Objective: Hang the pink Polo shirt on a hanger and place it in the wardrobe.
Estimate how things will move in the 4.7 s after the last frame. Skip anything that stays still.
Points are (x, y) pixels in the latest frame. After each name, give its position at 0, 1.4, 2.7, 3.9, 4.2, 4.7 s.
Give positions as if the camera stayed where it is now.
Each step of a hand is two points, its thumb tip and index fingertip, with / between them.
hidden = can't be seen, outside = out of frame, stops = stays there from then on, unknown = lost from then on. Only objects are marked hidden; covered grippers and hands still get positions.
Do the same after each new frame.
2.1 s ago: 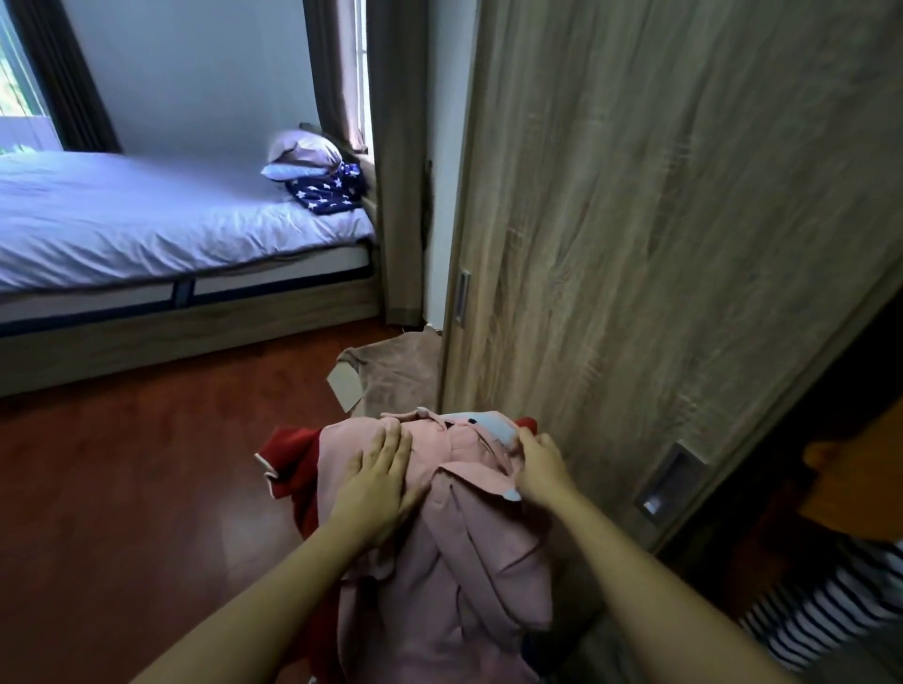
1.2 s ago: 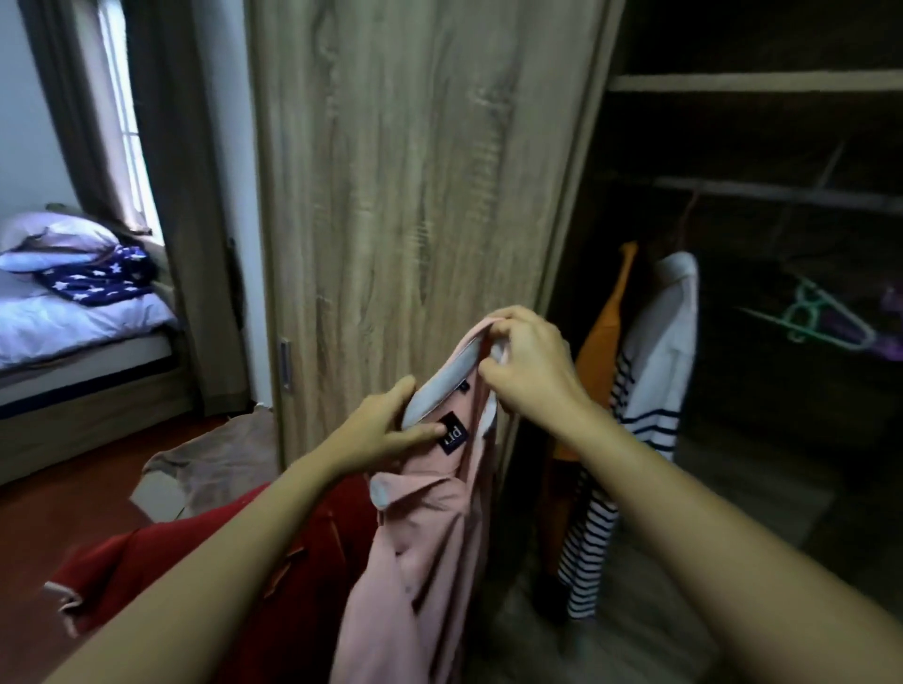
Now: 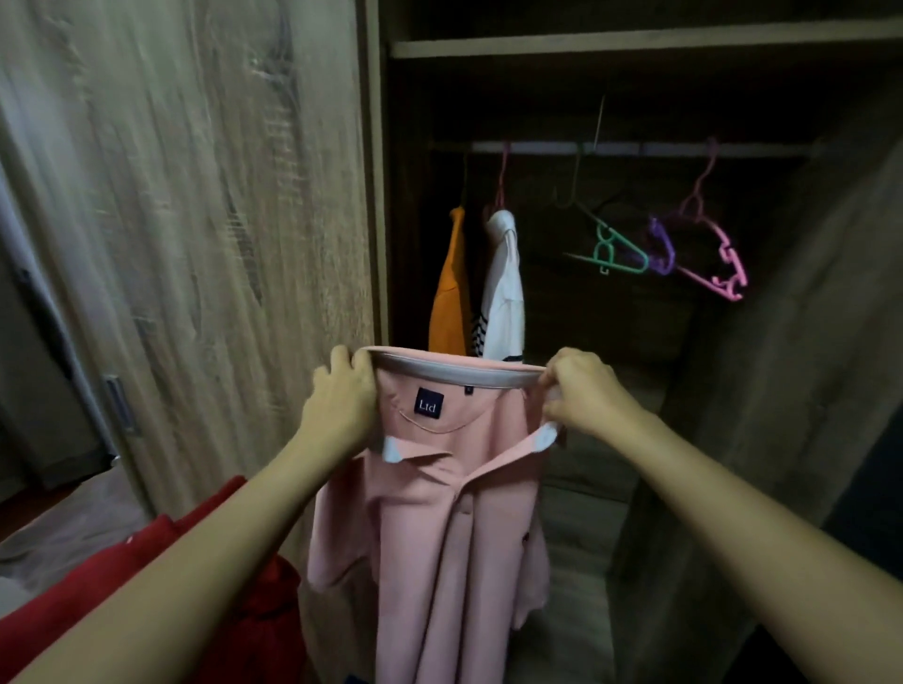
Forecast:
pink polo shirt: (440, 515) (625, 421) (569, 467) (545, 527) (560, 545) (565, 521)
green hanger: (600, 243) (611, 232) (441, 333) (453, 420) (448, 409) (472, 385)
left hand: (359, 396)/(357, 370) (602, 221)/(604, 238) (394, 364)/(370, 391) (419, 439)/(392, 469) (418, 420)/(398, 436) (433, 517)/(428, 460)
right hand: (548, 402)/(541, 384) (646, 319)/(617, 313) (597, 327)/(583, 322) (493, 368)/(462, 333) (495, 355)/(517, 352) (534, 323)/(589, 336)

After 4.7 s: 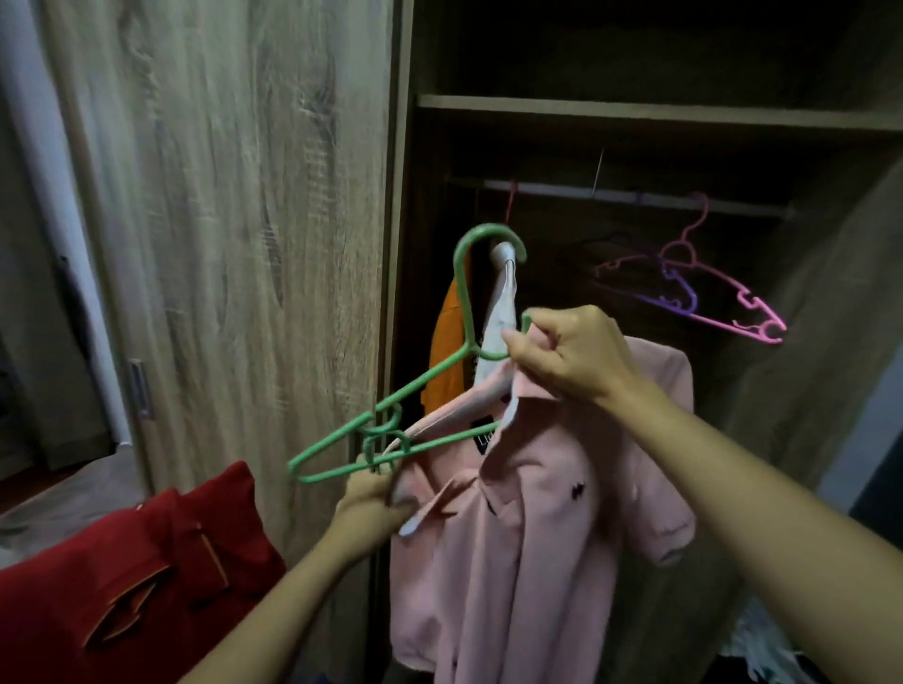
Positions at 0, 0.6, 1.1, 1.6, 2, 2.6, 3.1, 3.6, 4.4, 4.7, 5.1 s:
pink polo shirt: (529, 515) (518, 542) (459, 535) (395, 501) (413, 514) (459, 505) (474, 492) (548, 441) (556, 305) (559, 323) (558, 344)
green hanger: (459, 388) (478, 421) (476, 391) (390, 330) (418, 355) (458, 353) (516, 342) (591, 264) (564, 211) (559, 218) (558, 211)
left hand: (415, 505)/(417, 458) (391, 446)/(397, 406) (416, 431)/(381, 417) (311, 360)/(275, 362) (343, 378)/(319, 375) (344, 399)/(322, 397) (430, 385)/(389, 389) (566, 356)/(560, 330) (559, 315)/(569, 263) (572, 327)/(570, 277) (554, 293)/(542, 261)
right hand: (514, 338)/(560, 354) (511, 401)/(543, 419) (510, 370)/(514, 380) (607, 384)/(599, 394) (577, 360)/(567, 372) (554, 373)/(559, 378) (538, 326)/(537, 332) (557, 283)/(556, 297) (540, 250)/(536, 237) (536, 252)/(534, 244) (536, 218)/(534, 191)

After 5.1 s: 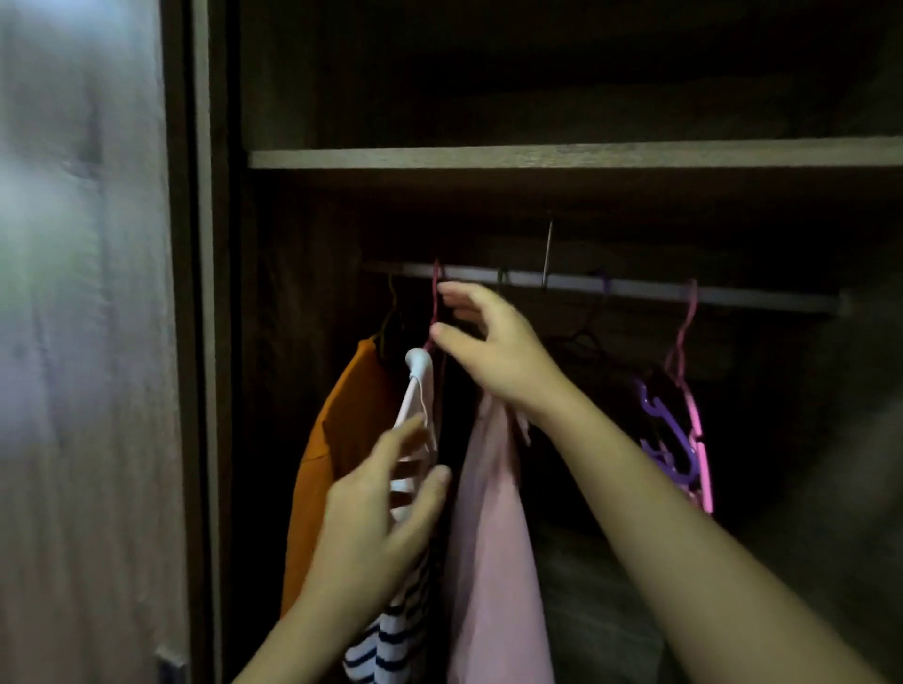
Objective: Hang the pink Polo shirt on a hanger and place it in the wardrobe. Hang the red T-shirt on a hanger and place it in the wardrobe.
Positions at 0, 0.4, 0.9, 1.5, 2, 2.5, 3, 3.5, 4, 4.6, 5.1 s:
left hand: (454, 465)/(437, 402) (2, 581)/outside outside outside outside outside outside outside outside outside (553, 439)/(539, 399)
right hand: (434, 326)/(436, 283) (103, 481)/(102, 443) outside outside outside outside outside outside outside outside outside

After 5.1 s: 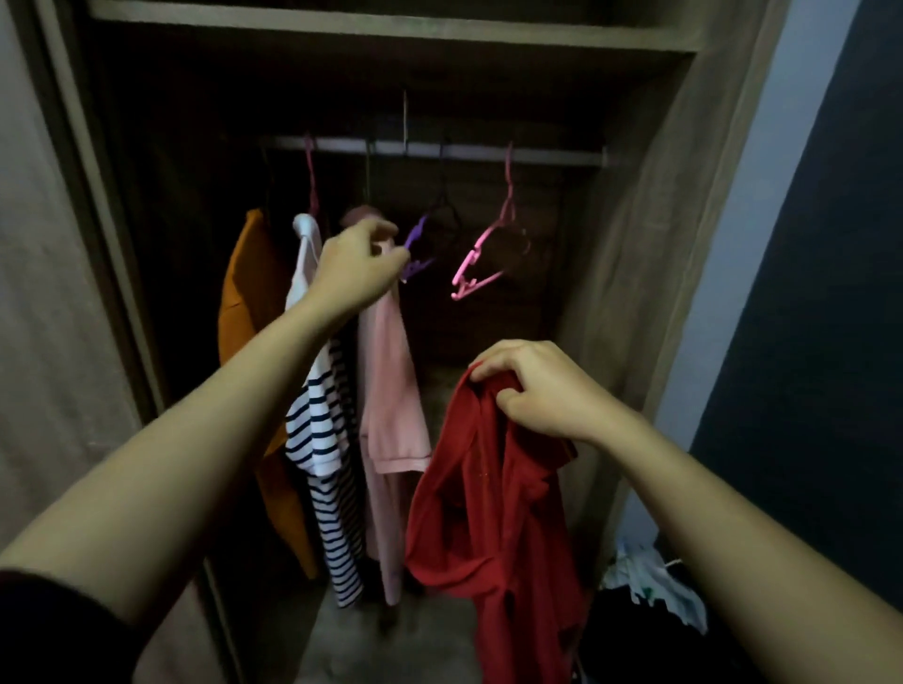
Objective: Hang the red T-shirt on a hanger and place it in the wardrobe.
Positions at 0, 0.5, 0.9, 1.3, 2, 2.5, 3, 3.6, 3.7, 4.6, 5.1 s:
red shirt with yellow-trimmed collar: (497, 529) (519, 469) (502, 491) (436, 553) (354, 611) outside outside outside outside outside outside
purple hanger: (420, 240) (451, 210) (430, 197) (299, 243) (170, 504) (176, 537) (151, 482) (265, 530) (250, 512) outside (59, 451)
left hand: (406, 247)/(396, 226) (443, 250)/(420, 230) (419, 219)/(409, 216) (237, 267)/(235, 306) outside outside/(53, 612) outside/(280, 637) (171, 625)/(192, 535) (196, 668)/(217, 552) outside outside
right hand: (512, 390)/(468, 377) (560, 353)/(511, 341) (541, 367)/(494, 356) (470, 406)/(433, 379) (401, 450)/(389, 388) (208, 478)/(265, 426) (178, 384)/(299, 391) (254, 499)/(339, 504) (243, 485)/(328, 487) (407, 439)/(393, 481) (371, 439)/(370, 441)

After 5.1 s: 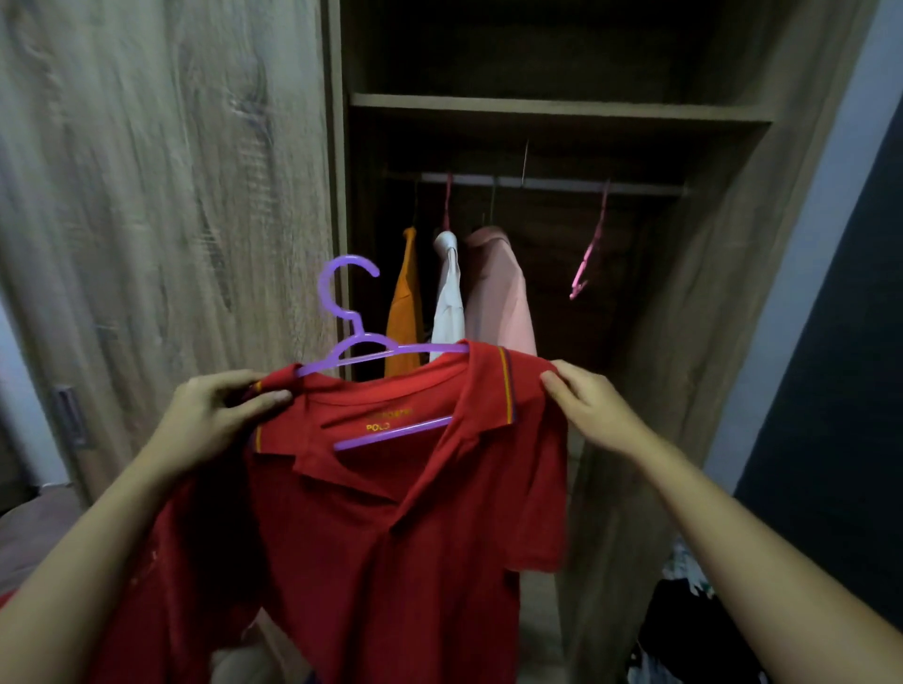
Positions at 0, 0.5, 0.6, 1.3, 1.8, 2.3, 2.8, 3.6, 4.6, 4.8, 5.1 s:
pink polo shirt: (498, 296) (498, 296) (498, 296) (498, 296) (498, 296) (498, 296) (498, 296) (498, 296) (509, 352) (480, 353) (480, 353)
red shirt with yellow-trimmed collar: (388, 515) (366, 523) (364, 512) (395, 507) (401, 500) (555, 393) (632, 330) (615, 320) (593, 325) (522, 323) (522, 323)
purple hanger: (374, 367) (415, 361) (423, 349) (435, 341) (448, 354) (552, 332) (559, 263) (550, 207) stops
left hand: (287, 399)/(295, 385) (322, 370)/(299, 386) (303, 379)/(301, 380) (270, 373)/(255, 391) (374, 385)/(368, 394) (547, 355)/(529, 372) (580, 298)/(573, 313) (569, 236)/(552, 243) (499, 404)/(491, 396) (513, 389)/(478, 365) (456, 403)/(428, 380)
right hand: (543, 376)/(534, 382) (519, 360)/(514, 374) (527, 352)/(517, 365) (526, 346)/(530, 351) (528, 350)/(521, 344) (589, 298)/(602, 281) (578, 263)/(615, 251) (624, 269)/(618, 241) (553, 398)/(556, 383) (545, 398)/(570, 368) (502, 392)/(520, 359)

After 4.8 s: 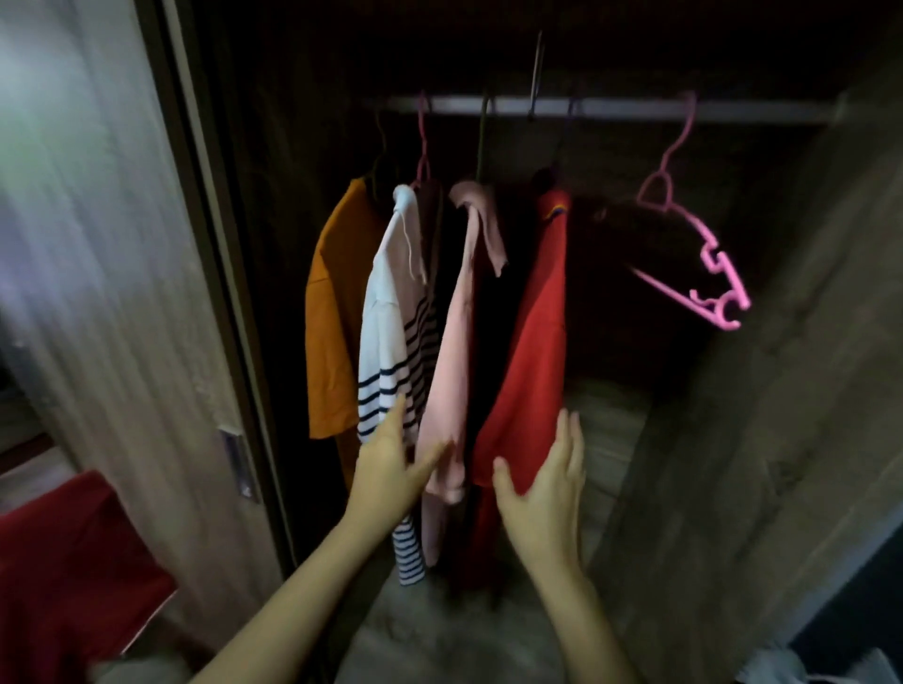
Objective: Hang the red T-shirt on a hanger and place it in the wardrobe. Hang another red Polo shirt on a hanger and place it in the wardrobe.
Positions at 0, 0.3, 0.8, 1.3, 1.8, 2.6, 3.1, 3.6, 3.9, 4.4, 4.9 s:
red polo shirt with white trim: (71, 578) (71, 578) (71, 578) (71, 578) outside outside outside outside outside (40, 562) (89, 542)
left hand: (449, 438)/(410, 390) (349, 450)/(323, 407) outside outside outside outside outside outside outside outside outside
right hand: (499, 459)/(557, 413) (411, 449)/(458, 396) (16, 576)/(98, 499) outside/(60, 477) outside/(52, 513) outside outside outside outside (201, 387)/(182, 338) (258, 373)/(210, 360)

